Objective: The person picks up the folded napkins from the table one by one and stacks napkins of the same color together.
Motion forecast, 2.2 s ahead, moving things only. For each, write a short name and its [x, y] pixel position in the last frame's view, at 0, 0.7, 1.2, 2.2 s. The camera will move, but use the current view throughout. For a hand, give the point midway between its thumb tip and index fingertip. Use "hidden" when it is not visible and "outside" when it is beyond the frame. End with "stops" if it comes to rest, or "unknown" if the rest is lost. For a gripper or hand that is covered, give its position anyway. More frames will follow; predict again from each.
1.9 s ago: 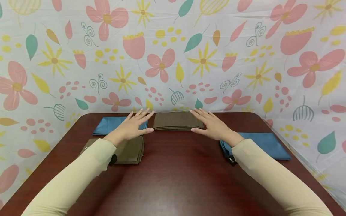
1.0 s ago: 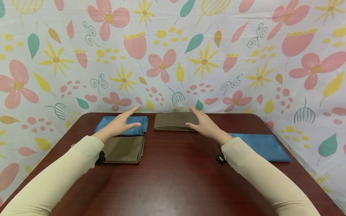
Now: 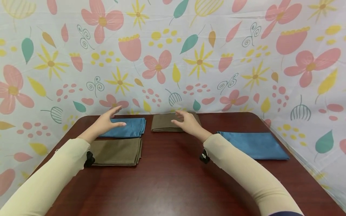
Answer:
left hand: [129, 115] [121, 120] [118, 119] [109, 123]
right hand: [178, 116] [169, 118] [160, 118] [148, 122]

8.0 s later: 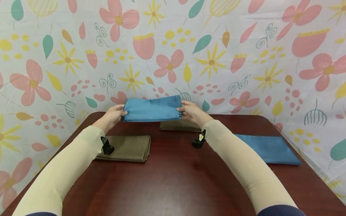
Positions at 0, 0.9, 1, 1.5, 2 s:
folded blue napkin: [152, 109] [166, 109] [168, 109] [174, 110] [182, 111]
left hand: [132, 108] [145, 108] [146, 109] [153, 111] [159, 111]
right hand: [185, 104] [199, 104] [200, 104] [207, 105] [214, 105]

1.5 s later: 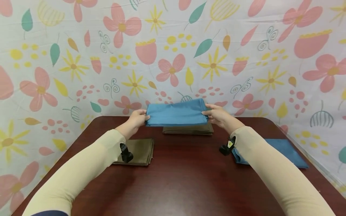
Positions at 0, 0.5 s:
folded blue napkin: [177, 113] [184, 114]

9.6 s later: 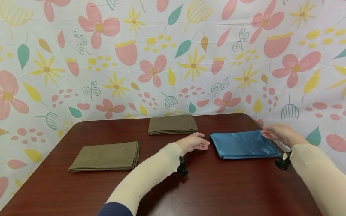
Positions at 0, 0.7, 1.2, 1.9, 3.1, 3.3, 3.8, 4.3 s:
left hand: [212, 139] [206, 135] [196, 129] [185, 125] [166, 120] [163, 120] [155, 122] [156, 124]
right hand: [269, 128] [255, 121] [236, 119] [221, 118] [207, 119] [206, 120] [202, 121] [200, 121]

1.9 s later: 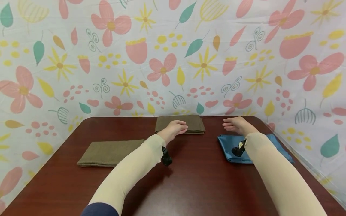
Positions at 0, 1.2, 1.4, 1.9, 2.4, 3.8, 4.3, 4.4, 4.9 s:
left hand: [192, 125] [174, 120] [170, 120] [163, 121] [164, 124] stops
right hand: [230, 120] [216, 121] [214, 121] [211, 122] [208, 123] stops

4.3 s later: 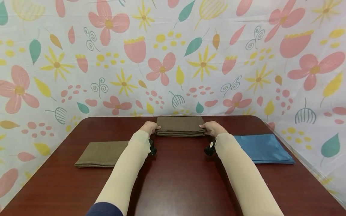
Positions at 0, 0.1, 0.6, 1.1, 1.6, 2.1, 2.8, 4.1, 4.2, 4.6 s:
folded olive-brown napkin: [180, 125] [180, 125] [180, 125] [180, 125] [179, 124] [176, 122] [171, 120] [155, 126] [153, 128] [147, 130]
left hand: [163, 125] [163, 125] [164, 126] [163, 125] [162, 123] [157, 120] [153, 118] [134, 124] [133, 126] [128, 129]
right hand: [208, 125] [207, 125] [208, 125] [208, 125] [209, 124] [206, 121] [203, 119] [190, 125] [188, 126] [183, 128]

